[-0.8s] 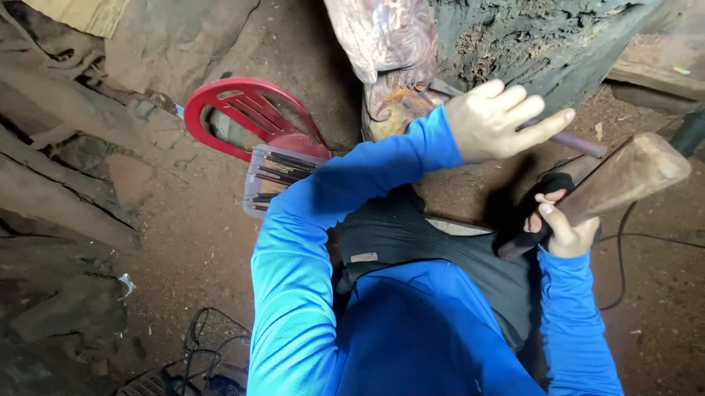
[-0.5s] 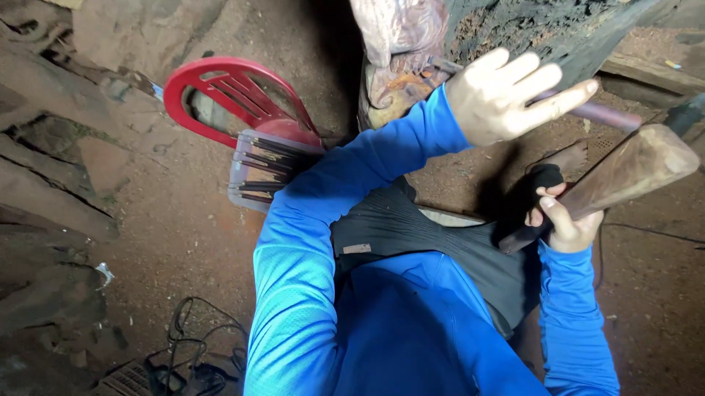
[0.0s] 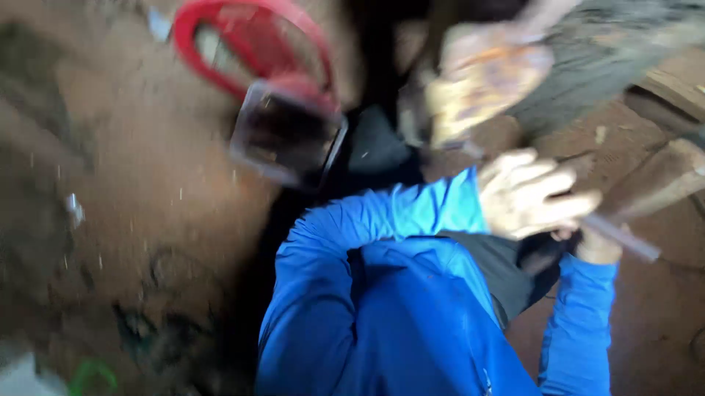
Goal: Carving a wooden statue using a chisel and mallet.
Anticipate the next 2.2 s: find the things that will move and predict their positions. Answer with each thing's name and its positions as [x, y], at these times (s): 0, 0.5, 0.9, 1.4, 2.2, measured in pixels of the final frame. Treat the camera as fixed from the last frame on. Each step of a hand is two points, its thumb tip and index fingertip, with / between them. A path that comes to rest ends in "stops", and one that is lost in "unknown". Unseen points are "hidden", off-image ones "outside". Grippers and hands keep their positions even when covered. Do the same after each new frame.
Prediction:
wooden mallet: [626, 200] [575, 247] [576, 233] [561, 235] [559, 249]
chisel with dark reddish handle: [562, 204] [260, 149] hidden hidden hidden
chisel with dark reddish handle: hidden hidden hidden [269, 162] [522, 206]
left hand: [570, 219]/[590, 188] [281, 160]/[283, 148] [272, 145]/[268, 132] [290, 177]/[286, 165] [562, 225]/[583, 221]
right hand: [572, 206]/[567, 225] [556, 235]/[557, 245] [552, 237]/[552, 238] [538, 231]/[539, 236] [538, 241]/[535, 248]

